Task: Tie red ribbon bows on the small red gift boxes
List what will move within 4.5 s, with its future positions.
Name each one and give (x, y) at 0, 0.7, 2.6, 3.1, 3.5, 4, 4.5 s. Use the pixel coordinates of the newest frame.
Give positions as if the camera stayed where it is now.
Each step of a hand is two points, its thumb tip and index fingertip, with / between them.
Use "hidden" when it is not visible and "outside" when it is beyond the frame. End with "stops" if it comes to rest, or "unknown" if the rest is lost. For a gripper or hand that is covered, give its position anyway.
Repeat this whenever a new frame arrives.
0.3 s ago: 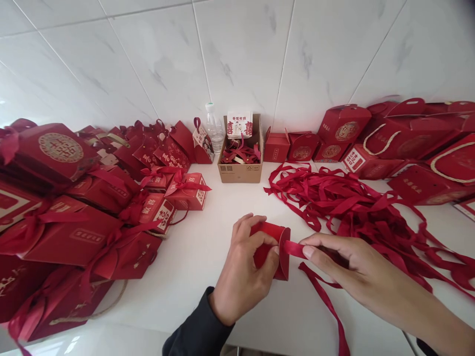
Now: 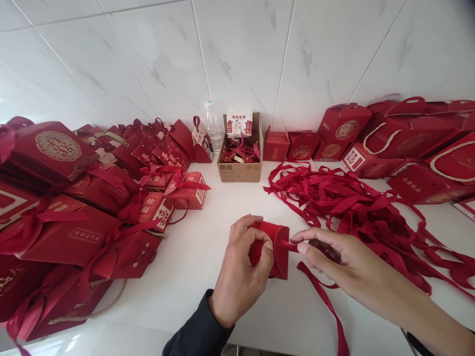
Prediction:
small red gift box with cord handles: (272, 250) (267, 253) (282, 260) (282, 260) (282, 260) (282, 260) (285, 251)
red satin ribbon: (291, 246) (263, 239) (253, 254) (266, 258) (282, 257) (293, 257) (299, 252)
left hand: (265, 242)/(271, 248) (249, 246)/(248, 234) (192, 246)/(190, 253) (217, 262)/(221, 275) (247, 257)/(244, 242) (248, 258)/(247, 248) (267, 224)/(262, 231)
right hand: (296, 244)/(292, 247) (266, 233)/(263, 239) (328, 232)/(319, 231) unknown

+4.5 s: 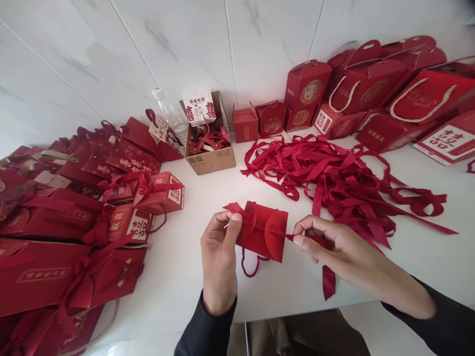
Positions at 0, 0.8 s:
small red gift box with cord handles: (262, 232) (274, 256)
red satin ribbon: (275, 230) (282, 245)
left hand: (239, 212)/(237, 219) (245, 235)/(241, 234)

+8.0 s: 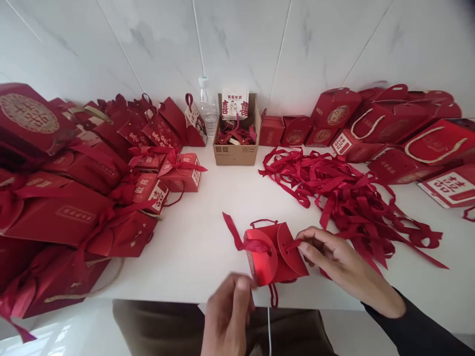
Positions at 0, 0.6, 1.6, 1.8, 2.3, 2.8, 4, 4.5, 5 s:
small red gift box with cord handles: (275, 254) (277, 251) (286, 258) (289, 257) (300, 267) (289, 263) (289, 261) (281, 259) (278, 254)
red satin ribbon: (261, 246) (287, 249) (297, 258) (303, 257) (296, 227) (271, 223) (280, 231) (278, 245) (279, 243)
right hand: (295, 242)/(297, 251) (308, 247)/(319, 270) (318, 246)/(333, 272) (314, 242)/(334, 269) (317, 234)/(309, 246) (295, 227)/(270, 209) (292, 233)/(295, 238) (313, 241)/(316, 246) (320, 245)/(326, 254)

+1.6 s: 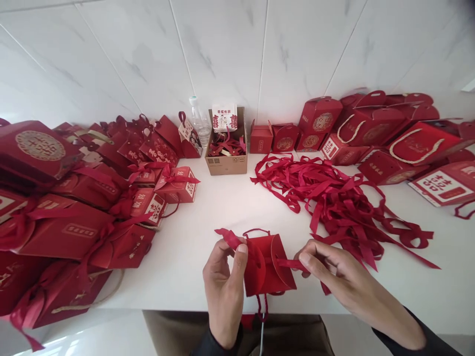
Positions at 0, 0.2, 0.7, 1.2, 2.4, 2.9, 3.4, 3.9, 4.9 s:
small red gift box with cord handles: (269, 264) (269, 263) (277, 272) (269, 269) (272, 267) (267, 265) (265, 260) (264, 260) (271, 260)
red satin ribbon: (281, 263) (284, 262) (277, 234) (254, 231) (264, 238) (264, 252) (264, 250) (263, 252) (283, 221)
left hand: (244, 242)/(244, 249) (246, 239)/(251, 249) (285, 255)/(282, 262) (268, 232)/(267, 262) (261, 245)/(271, 241) (243, 250)/(246, 251) (229, 248)/(232, 253) (205, 239)/(212, 222) (263, 179)/(255, 145)
right hand: (296, 251)/(314, 276) (292, 248)/(313, 273) (285, 242)/(283, 253) (274, 234)/(254, 218) (271, 240)/(275, 244) (292, 247)/(297, 251) (299, 250)/(307, 259) (303, 259)/(315, 274) (285, 190)/(276, 201)

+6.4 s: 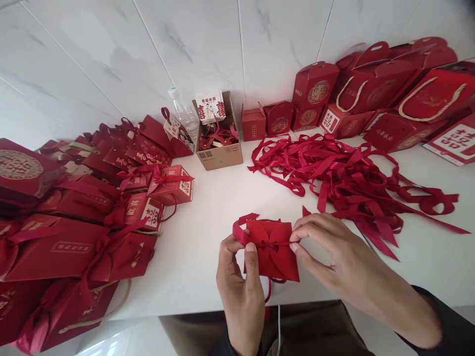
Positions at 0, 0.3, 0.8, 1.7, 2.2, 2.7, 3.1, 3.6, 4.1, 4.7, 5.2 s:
small red gift box with cord handles: (272, 252) (273, 252) (272, 252) (274, 252) (276, 258) (277, 253) (277, 254) (288, 270) (290, 270) (289, 270) (291, 266)
red satin ribbon: (270, 244) (272, 239) (270, 235) (273, 240) (268, 228) (273, 229) (275, 231) (280, 246) stops
left hand: (248, 240)/(252, 243) (253, 238)/(250, 226) (249, 221)/(241, 215) (247, 236)/(244, 229) (268, 231)/(272, 238) (265, 235)/(272, 239) (265, 228)/(271, 232) (282, 238)/(296, 246) (282, 234)/(285, 264) (281, 230)/(289, 265) (288, 249)/(282, 248)
right hand: (297, 241)/(295, 246) (300, 241)/(293, 240) (293, 225)/(285, 226) (289, 238)/(284, 234) (275, 234)/(266, 232) (288, 225)/(281, 215) (298, 244)/(286, 238) (286, 240)/(275, 238) (288, 234)/(274, 231) (285, 234)/(287, 244) (291, 261)/(286, 258)

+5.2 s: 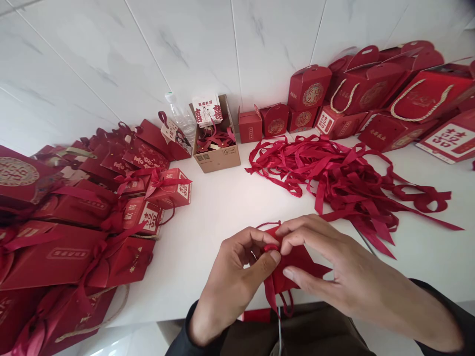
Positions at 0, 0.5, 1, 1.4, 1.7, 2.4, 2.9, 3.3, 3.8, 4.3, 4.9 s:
small red gift box with cord handles: (289, 267) (288, 266) (285, 262) (284, 260) (285, 262) (282, 262) (282, 262) (284, 262) (285, 264) (279, 256) (277, 256)
red satin ribbon: (278, 247) (277, 243) (275, 249) (276, 250) (281, 252) (281, 254) (278, 255) (280, 257) (281, 252) (273, 244) (276, 246)
left hand: (286, 250)/(280, 250) (275, 253)/(278, 245) (264, 254)/(278, 251) (262, 254)/(271, 244) (264, 253)/(279, 252) (254, 273)/(271, 274) (248, 281)/(265, 294) (249, 287)/(263, 304) (270, 240)/(268, 227) (247, 224)/(248, 234) (262, 231)/(260, 238)
right hand: (289, 262)/(283, 260) (285, 238)/(287, 247) (278, 243)/(278, 252) (284, 234)/(281, 251) (282, 241)/(285, 252) (286, 235)/(284, 235) (291, 224)/(291, 232) (294, 224)/(294, 232) (290, 228)/(289, 227) (296, 230)/(292, 225) (309, 293)/(311, 298)

